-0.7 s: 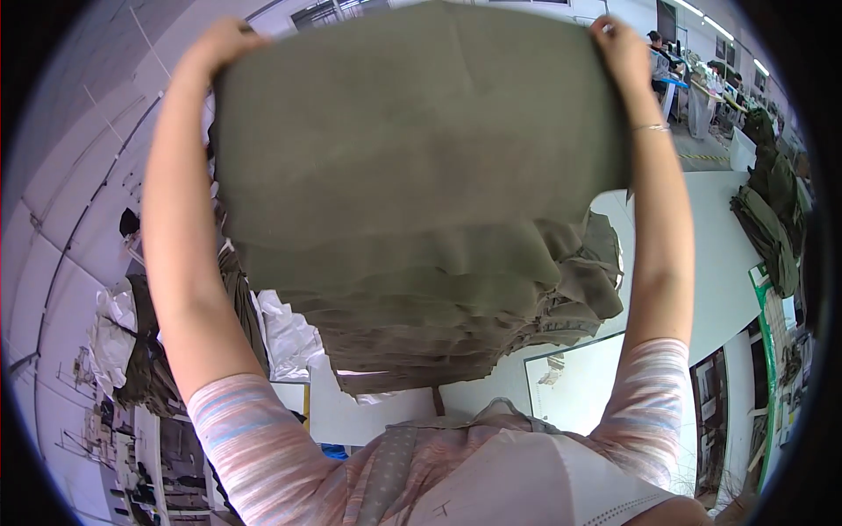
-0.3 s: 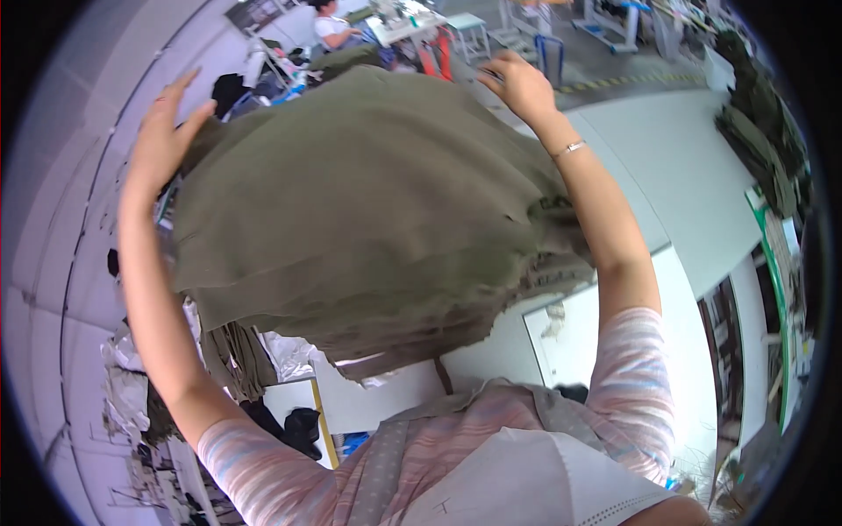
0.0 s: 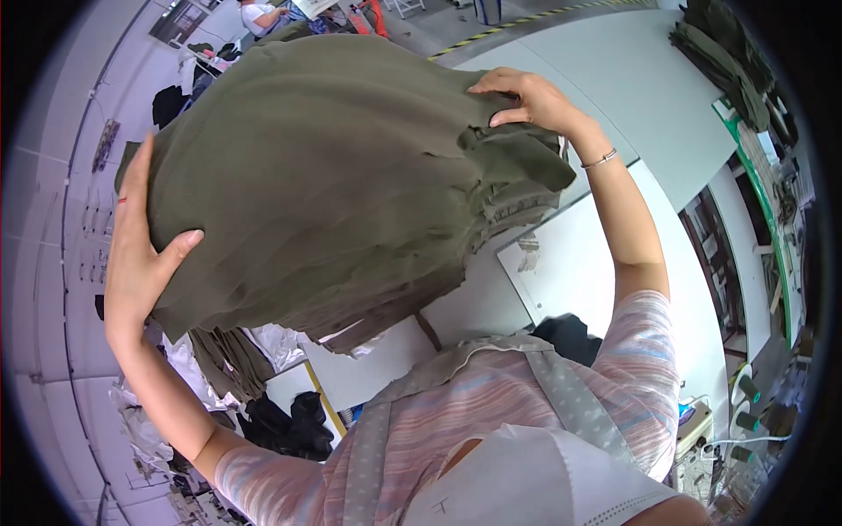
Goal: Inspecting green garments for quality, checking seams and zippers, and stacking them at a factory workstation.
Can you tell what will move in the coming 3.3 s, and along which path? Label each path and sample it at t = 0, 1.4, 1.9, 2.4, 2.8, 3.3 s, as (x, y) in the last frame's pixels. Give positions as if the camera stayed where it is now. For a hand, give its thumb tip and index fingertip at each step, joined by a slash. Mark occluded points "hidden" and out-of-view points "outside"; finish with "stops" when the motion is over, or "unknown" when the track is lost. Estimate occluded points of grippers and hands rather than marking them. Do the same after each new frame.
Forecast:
long olive-brown fabric strip: (429, 331) (429, 331) (432, 319) (414, 302) (336, 218) hidden
left hand: (193, 209)/(167, 142) (159, 166)/(163, 160) unknown
right hand: (488, 106)/(478, 90) (474, 319)/(479, 313) (446, 325)/(438, 321) (487, 249)/(474, 254) (210, 121)/(194, 95) (239, 111)/(255, 96)

